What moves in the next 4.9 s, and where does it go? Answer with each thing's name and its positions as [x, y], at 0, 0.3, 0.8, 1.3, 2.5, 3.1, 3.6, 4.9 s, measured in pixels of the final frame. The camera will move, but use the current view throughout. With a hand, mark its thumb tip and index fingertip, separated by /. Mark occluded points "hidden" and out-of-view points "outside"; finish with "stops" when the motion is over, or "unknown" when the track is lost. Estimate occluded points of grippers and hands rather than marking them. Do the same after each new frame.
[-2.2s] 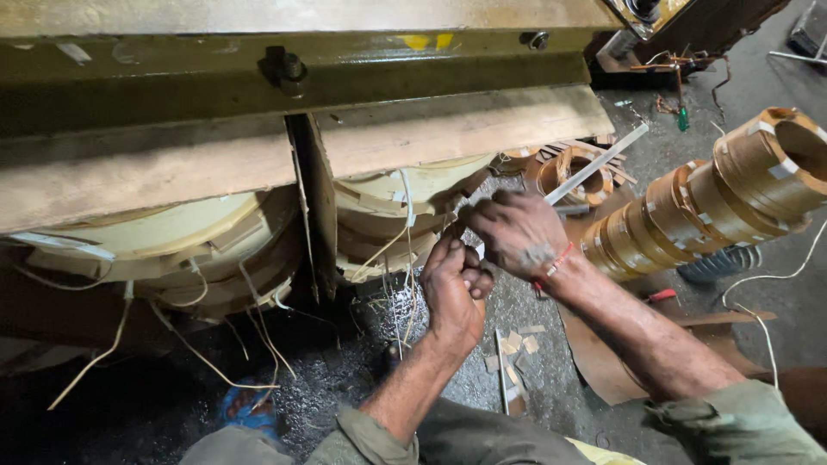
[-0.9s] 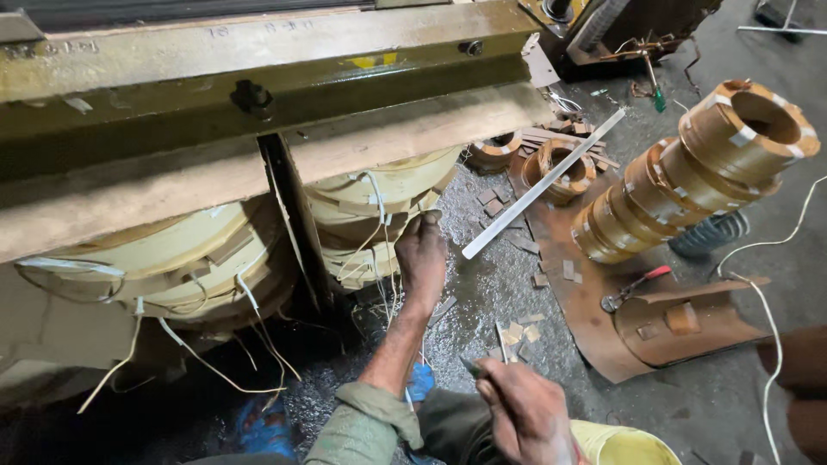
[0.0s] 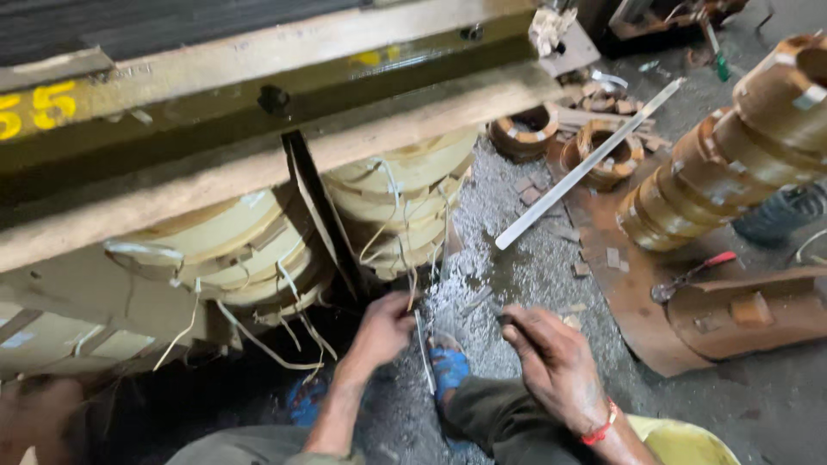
small metal knife: [504, 318] [466, 285] [440, 304] [455, 257] [428, 222] [455, 277] [486, 341] [460, 369]
thick paper-wrapped lead wire: [389, 222] [389, 222] [389, 222] [389, 222] [389, 222] [389, 222] [389, 222] [404, 235]
long thin lead wire: [412, 291] [413, 266] [423, 256] [421, 278] [429, 254] [436, 268] [420, 284] [420, 284]
left hand: [415, 301]/[413, 278] [395, 229]/[409, 225] [410, 229]/[418, 213] [414, 227]/[417, 231] [415, 235]/[425, 233] [439, 291]/[451, 296] [432, 370]/[438, 361] [393, 266]/[410, 260]
right hand: [507, 333]/[505, 314] [478, 301]/[470, 286] [467, 324]/[447, 300] [470, 277]/[457, 252] [448, 228]/[433, 213] [454, 267]/[445, 256] [514, 374]/[490, 346] [473, 387]/[467, 369]

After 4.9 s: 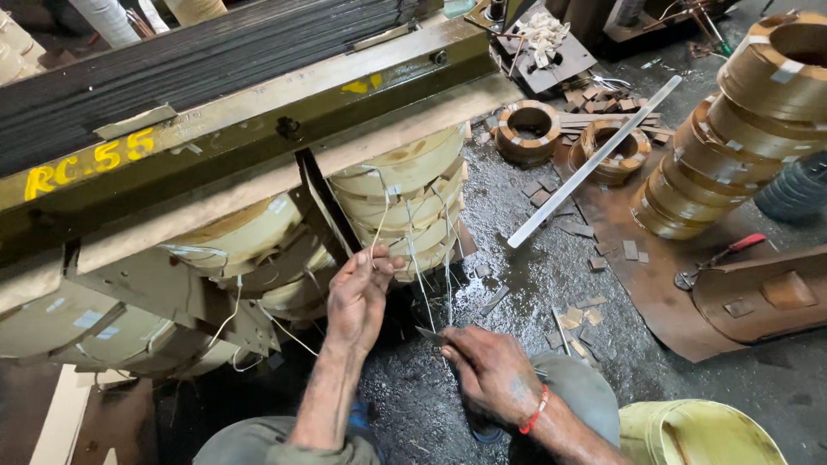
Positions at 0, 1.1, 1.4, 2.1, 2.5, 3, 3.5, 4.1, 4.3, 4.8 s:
small metal knife: [434, 337] [384, 213] [372, 184] [378, 211] [380, 209] [383, 266] [380, 239] [412, 343] [433, 348] [452, 336]
thick paper-wrapped lead wire: [380, 226] [374, 217] [361, 232] [372, 231] [371, 232] [372, 242] [373, 248] [385, 230] stops
left hand: [372, 253]/[389, 248] [369, 204]/[375, 202] [357, 204]/[357, 208] [367, 215]/[371, 223] [378, 252]/[395, 257] [382, 267]/[389, 285] [384, 282]/[397, 294] [424, 361]/[426, 372] [383, 283]/[393, 282] [416, 371]/[422, 381]
right hand: [446, 352]/[441, 337] [403, 220]/[380, 199] [390, 192]/[386, 186] [399, 211]/[375, 189] [400, 218]/[377, 206] [403, 251]/[388, 246] [412, 265]/[398, 253] [434, 358]/[424, 344] [446, 361]/[437, 339] [466, 351]/[463, 336]

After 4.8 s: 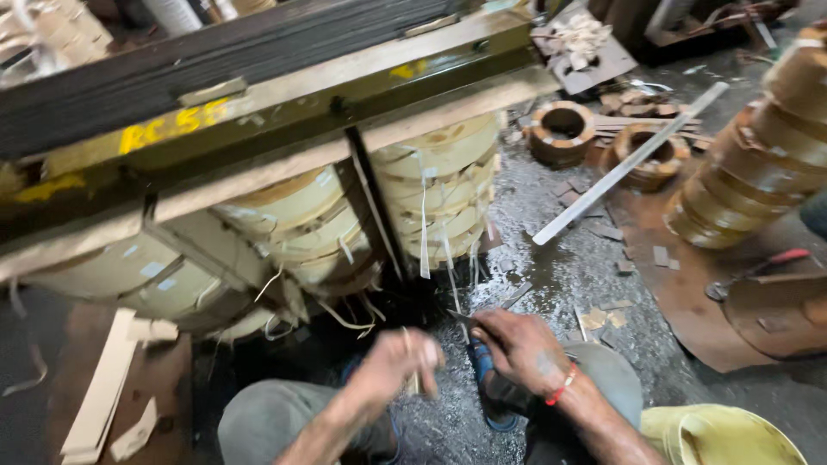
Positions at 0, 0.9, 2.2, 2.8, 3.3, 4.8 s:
small metal knife: [465, 319] [386, 371] [311, 290] [235, 259] [255, 247] [260, 281]
thick paper-wrapped lead wire: [274, 278] [264, 253] [277, 266] [254, 261] [254, 275] [251, 277]
left hand: [430, 349]/[434, 361] [239, 284]/[242, 290] [243, 251]/[269, 254] [221, 264]/[229, 256] [225, 266]/[229, 263] [258, 327]/[274, 329]
right hand: [478, 334]/[475, 320] [403, 382]/[399, 368] [313, 296]/[307, 296] [259, 261]/[240, 251] [285, 245]/[261, 237] [282, 306]/[272, 291]

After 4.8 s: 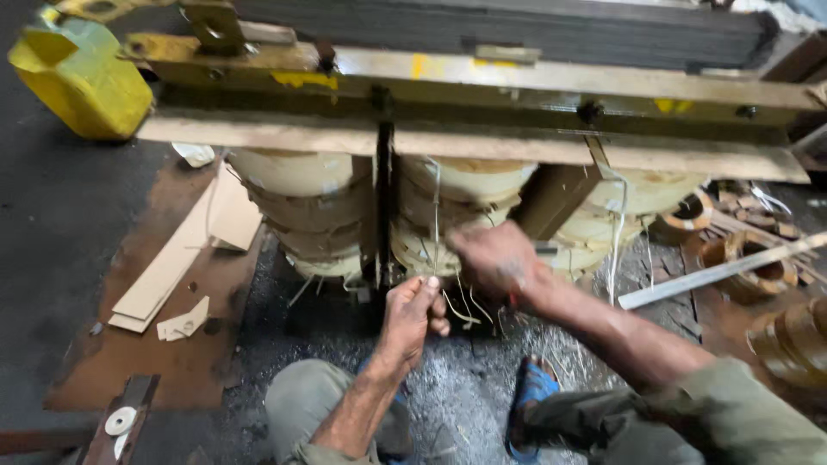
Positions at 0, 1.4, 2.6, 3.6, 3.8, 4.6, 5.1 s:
small metal knife: [447, 240] [481, 352] [473, 380] [540, 290] [553, 273] [531, 245] [493, 229]
thin paper-wrapped lead wire: [496, 265] [496, 265] [497, 258] [500, 252] [502, 258] [482, 248] [484, 248]
left hand: [433, 281]/[443, 289] [414, 246]/[419, 246] [488, 252]/[482, 260] [494, 232]/[500, 223] [488, 233]/[493, 231] [481, 229]/[487, 230] [477, 236]/[484, 233]
right hand: [459, 271]/[455, 254] [491, 364]/[488, 357] [488, 395]/[488, 387] [514, 277]/[504, 284] [519, 271]/[525, 284] [528, 253]/[535, 240] [508, 265]/[500, 223]

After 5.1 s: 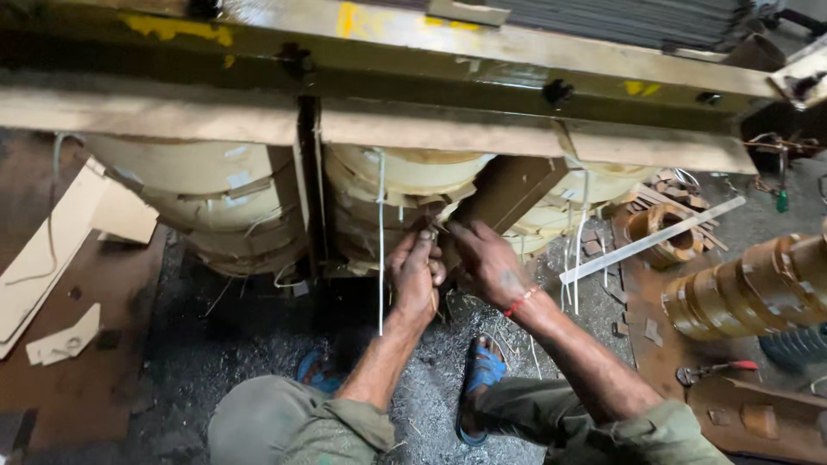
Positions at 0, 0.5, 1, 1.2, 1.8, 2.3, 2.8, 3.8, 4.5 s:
small metal knife: [443, 227] [438, 228] [436, 243] [435, 250] [441, 281] [479, 338] [504, 313] [430, 292] [449, 270]
thin paper-wrapped lead wire: [433, 245] [428, 248] [424, 255] [423, 267] [435, 284] [439, 274] [446, 260] stops
thin paper-wrapped lead wire: hidden hidden hidden hidden hidden hidden [405, 294] [401, 274] [403, 255]
left hand: [425, 234]/[433, 230] [425, 235]/[427, 222] [423, 251]/[431, 258] [424, 284]/[432, 292] [437, 313]/[444, 322] [427, 250]/[441, 263] [393, 366]/[389, 338] [394, 240]/[400, 253] [400, 240]/[414, 248]
right hand: [460, 268]/[451, 220] [463, 238]/[441, 217] [461, 262]/[453, 241] [460, 286]/[447, 263] [456, 316]/[450, 301] [493, 353]/[493, 339] [518, 330]/[517, 314] [434, 311]/[425, 312] [453, 291]/[449, 282]

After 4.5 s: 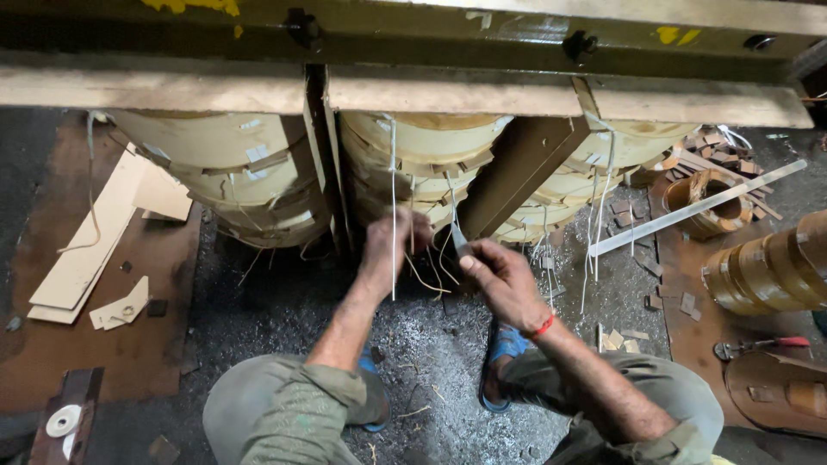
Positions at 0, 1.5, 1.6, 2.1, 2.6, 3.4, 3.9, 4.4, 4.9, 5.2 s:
small metal knife: [460, 240] [421, 219] [424, 236] [444, 324] [442, 365] [439, 370] [435, 381] [433, 383] [426, 368] [433, 322]
thin paper-wrapped lead wire: [412, 226] [413, 226] [411, 228] [396, 233] stops
thin paper-wrapped lead wire: hidden hidden hidden hidden hidden [399, 225] [358, 244] [369, 265] [364, 268] [367, 273]
left hand: [410, 211]/[425, 221] [412, 212]/[417, 218] [410, 234]/[416, 237] [388, 255]/[378, 239] [398, 323]/[394, 331] [403, 184]/[408, 195] [353, 247]/[363, 249] [365, 263]/[374, 261] [365, 286]/[372, 294] [371, 297]/[376, 309]
right hand: [464, 262]/[460, 253] [448, 215]/[435, 196] [447, 218]/[442, 205] [467, 345]/[459, 334] [473, 386]/[458, 367] [469, 399]/[458, 375] [462, 397]/[450, 381] [468, 406]/[453, 385] [460, 383]/[442, 363] [443, 337]/[445, 325]

